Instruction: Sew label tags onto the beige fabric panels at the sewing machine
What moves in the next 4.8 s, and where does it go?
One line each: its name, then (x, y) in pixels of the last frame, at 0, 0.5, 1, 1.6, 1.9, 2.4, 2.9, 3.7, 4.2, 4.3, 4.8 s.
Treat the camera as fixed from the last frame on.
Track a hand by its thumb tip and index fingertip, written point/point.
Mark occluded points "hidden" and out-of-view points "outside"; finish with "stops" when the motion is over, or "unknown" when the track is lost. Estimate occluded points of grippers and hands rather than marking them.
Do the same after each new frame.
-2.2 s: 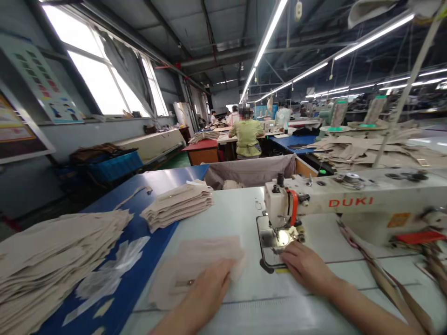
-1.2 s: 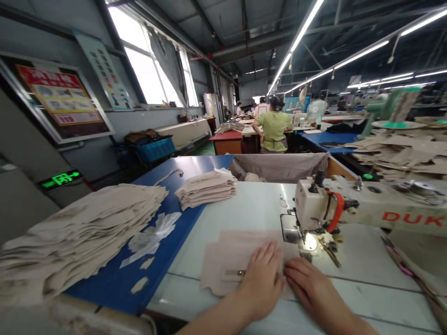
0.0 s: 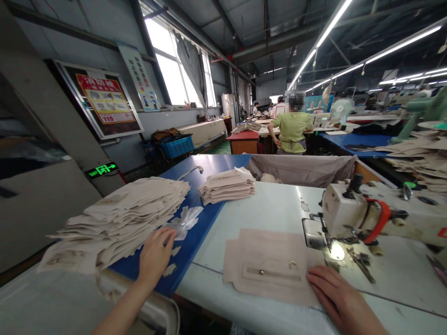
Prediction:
beige fabric panel with zipper: (272, 267) (264, 260) (271, 258) (276, 258) (276, 256) (277, 256) (274, 255) (280, 245) (283, 243) stops
white label tag: (170, 231) (288, 250) (308, 258) (298, 253) (301, 253) (302, 254) (303, 254) (305, 240) stops
left hand: (176, 234)/(179, 236) (290, 259)/(294, 263) (302, 263)/(315, 268) (310, 259)/(321, 266) (318, 262)/(325, 270) (319, 263)/(326, 269) (317, 268)/(324, 268) (325, 257)/(331, 251) (328, 254)/(334, 249) stops
right hand: (315, 291)/(305, 279) (324, 305)/(310, 282) (329, 313)/(316, 286) (330, 311)/(320, 287) (331, 313)/(320, 288) (329, 311)/(319, 286) (334, 282)/(326, 274) (335, 256)/(332, 258) (335, 253)/(334, 256) (335, 252)/(333, 255) (336, 256)/(335, 259)

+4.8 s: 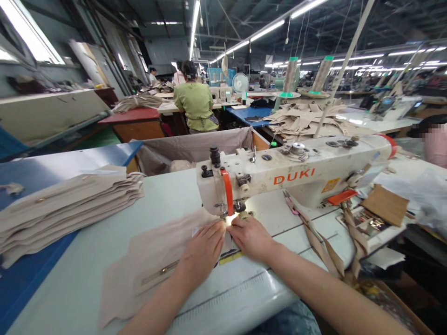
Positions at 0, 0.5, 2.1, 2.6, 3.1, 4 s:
beige fabric panel with zipper: (165, 262) (168, 257) (57, 196) (54, 204) stops
white label tag: (208, 228) (210, 223) (105, 174) stops
left hand: (223, 237)/(228, 227) (222, 232)/(227, 224) (72, 215)/(72, 198) unknown

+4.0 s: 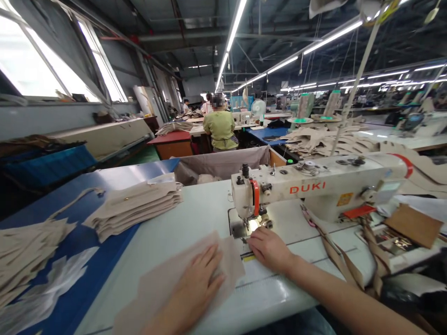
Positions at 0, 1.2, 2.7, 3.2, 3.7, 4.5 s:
white label tag: hidden (66, 280) (49, 298) (152, 264) (224, 264) (234, 247)
left hand: (220, 275)/(224, 254) (71, 289)/(76, 280) (47, 296)/(59, 298) (144, 278)/(154, 269) (216, 267)/(225, 261) (234, 249)/(239, 251)
right hand: (250, 246)/(249, 250) (239, 282)/(233, 275) unknown

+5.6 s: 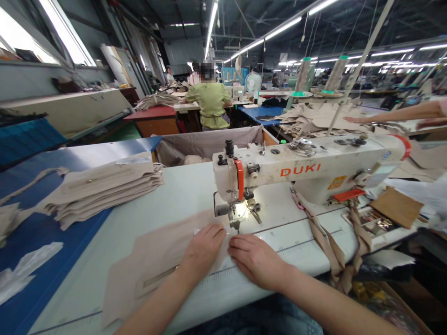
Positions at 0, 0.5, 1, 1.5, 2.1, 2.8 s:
beige fabric panel with zipper: (168, 266) (168, 267) (167, 265) (175, 248) (177, 239) (178, 238)
white label tag: (213, 232) (212, 232) (217, 231) (219, 218) (221, 212) (219, 212)
left hand: (219, 236)/(226, 236) (219, 237)/(226, 237) (220, 241)/(230, 235) (227, 229)/(233, 223) (228, 223)/(235, 217) (228, 221)/(234, 215)
right hand: (232, 259)/(227, 257) (233, 258)/(227, 257) (233, 237)/(231, 237) (237, 225)/(237, 227) (237, 218)/(237, 222) (237, 219)/(238, 223)

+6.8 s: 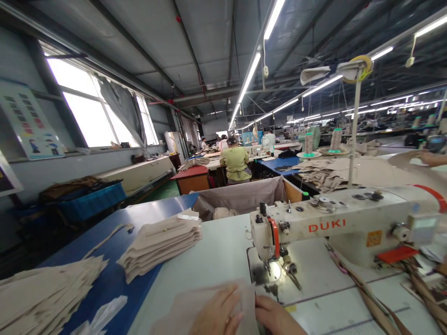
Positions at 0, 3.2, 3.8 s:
beige fabric panel with zipper: (203, 312) outside (220, 334)
white label tag: hidden outside (125, 313)
left hand: (240, 321)/(242, 303) outside (124, 328)/(136, 308)
right hand: outside/(238, 320) outside outside

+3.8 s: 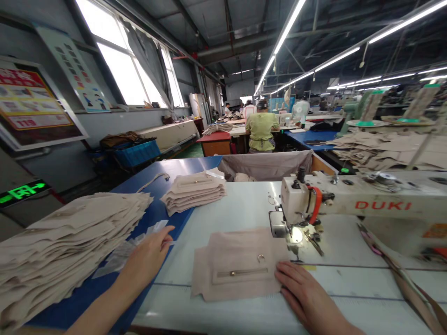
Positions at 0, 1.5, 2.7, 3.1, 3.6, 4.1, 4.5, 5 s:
beige fabric panel with zipper: (241, 265) (241, 251) (246, 249) (246, 250) (244, 249) stops
white label tag: (168, 233) (267, 253) (270, 249) (269, 250) (284, 248) (286, 250) (285, 249) (273, 243)
left hand: (168, 242)/(175, 231) (256, 263)/(268, 259) (273, 259)/(271, 255) (266, 259)/(270, 256) (280, 248)/(285, 252) (280, 251)/(285, 252) (284, 248)/(289, 251) (281, 248)/(285, 253)
right hand: (283, 289)/(273, 275) (289, 308)/(277, 266) (289, 319)/(277, 265) (290, 319)/(277, 265) (292, 315)/(279, 265) (293, 278)/(285, 259) (294, 288)/(284, 266) (294, 289)/(285, 266)

